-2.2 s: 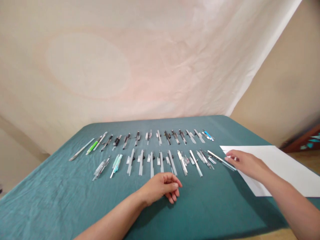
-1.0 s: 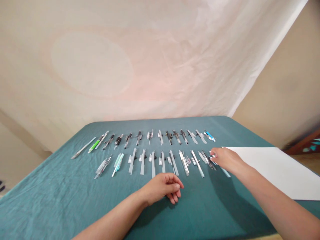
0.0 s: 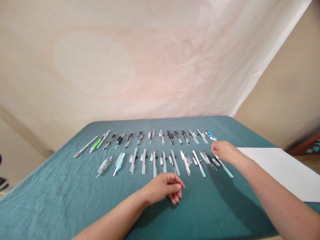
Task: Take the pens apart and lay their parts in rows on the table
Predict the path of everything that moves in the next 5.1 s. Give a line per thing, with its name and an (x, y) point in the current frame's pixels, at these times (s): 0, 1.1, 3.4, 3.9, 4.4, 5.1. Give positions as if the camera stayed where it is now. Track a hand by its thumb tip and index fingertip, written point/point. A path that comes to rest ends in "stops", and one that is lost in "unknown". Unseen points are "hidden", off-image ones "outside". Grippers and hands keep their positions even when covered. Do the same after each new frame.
white paper sheet: (280, 171) (280, 171) hidden (237, 135) (235, 138) (235, 138)
white translucent pen: (104, 139) (104, 139) (104, 139) (105, 137) (123, 144) (167, 160)
left hand: (184, 188)/(184, 189) (184, 187)/(185, 189) (97, 146)/(95, 144) (100, 145)/(98, 147) unknown
right hand: (216, 151)/(215, 153) (223, 159)/(220, 155) unknown

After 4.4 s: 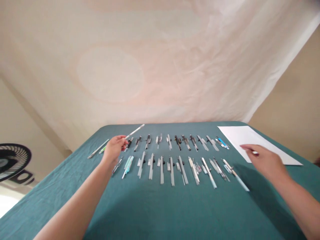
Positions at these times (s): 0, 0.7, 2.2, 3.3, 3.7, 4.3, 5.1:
white translucent pen: (132, 147) (176, 167) (181, 192) (183, 183) (183, 185) (183, 182) (184, 180)
right hand: (247, 152)/(240, 147) (181, 171)/(180, 176) (177, 179)/(175, 183) (179, 169)/(173, 176) (178, 172)/(175, 177) (177, 171)/(173, 176) (180, 170)/(175, 175)

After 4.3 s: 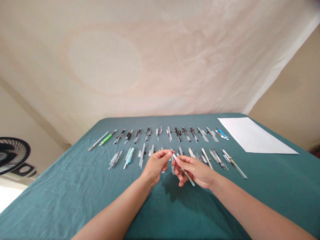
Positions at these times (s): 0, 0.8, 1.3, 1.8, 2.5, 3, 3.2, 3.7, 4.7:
white translucent pen: (183, 170) (185, 168) (183, 169) (246, 157) (244, 162) stops
clear pen cap: hidden hidden hidden hidden hidden (188, 172) (204, 163) hidden hidden
left hand: (171, 152)/(173, 153) (145, 138)/(146, 139) (174, 155)/(175, 157) (176, 158)/(178, 161) (184, 166)/(187, 165) (189, 174)/(187, 167) (186, 168)/(187, 166) (185, 175)/(185, 163) (193, 179)/(195, 180)
right hand: (178, 160)/(173, 165) (180, 159)/(176, 165) (178, 161)/(178, 167) (233, 148)/(241, 153) (234, 151)/(235, 147) (186, 175)/(182, 175) (204, 164)/(201, 165) (238, 158)/(237, 157) (246, 158)/(250, 161)

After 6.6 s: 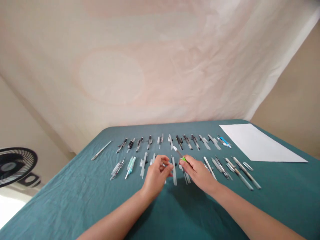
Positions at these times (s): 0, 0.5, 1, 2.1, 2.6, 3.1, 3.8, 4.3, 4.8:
green pen: (183, 159) (180, 171) (179, 168) (181, 168) (183, 169) (184, 164) (184, 170) (185, 168) (183, 170)
gray pen grip with white tip: hidden hidden hidden hidden (171, 165) (153, 152) (162, 158) (158, 156) (154, 155)
left hand: (173, 166)/(172, 160) (168, 167)/(170, 171) (169, 165)/(170, 167) (168, 166)/(170, 165) (167, 161)/(168, 166) (153, 152)/(156, 152) (162, 156)/(165, 157) (159, 155)/(161, 155) (158, 154)/(159, 157)
right hand: (181, 163)/(182, 170) (181, 171)/(181, 179) (181, 170)/(182, 176) (180, 170)/(178, 170) (180, 171)/(177, 168) (183, 166)/(179, 163) (179, 171)/(179, 175) (181, 170)/(183, 175) (179, 172)/(181, 178)

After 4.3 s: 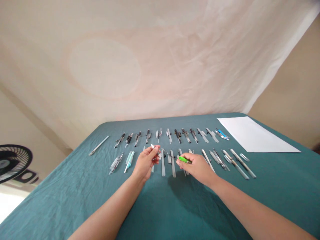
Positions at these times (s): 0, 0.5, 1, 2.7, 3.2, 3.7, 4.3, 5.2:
green pen: (184, 160) (182, 162) (180, 154) hidden (110, 140) stops
pale gray-blue pen: (99, 145) (99, 145) (99, 145) hidden hidden (92, 136) (177, 158) (170, 168)
gray pen grip with white tip: (156, 149) (152, 149) (166, 158) hidden hidden hidden hidden hidden
left hand: (157, 148)/(159, 148) (157, 147)/(158, 150) (170, 157)/(171, 161) unknown
right hand: (179, 162)/(182, 167) (177, 164)/(180, 170) (180, 158)/(176, 158) (177, 162)/(172, 165) (177, 163)/(172, 166) (176, 162)/(172, 166) (184, 153)/(182, 156) (175, 171)/(174, 175)

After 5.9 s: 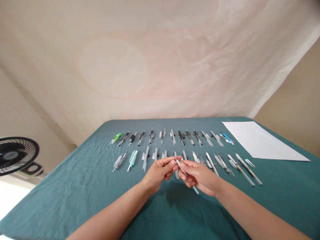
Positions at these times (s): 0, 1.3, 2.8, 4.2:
left hand: (175, 161)/(181, 158) (173, 161)/(177, 161) (169, 156)/(172, 156) (180, 166)/(178, 171)

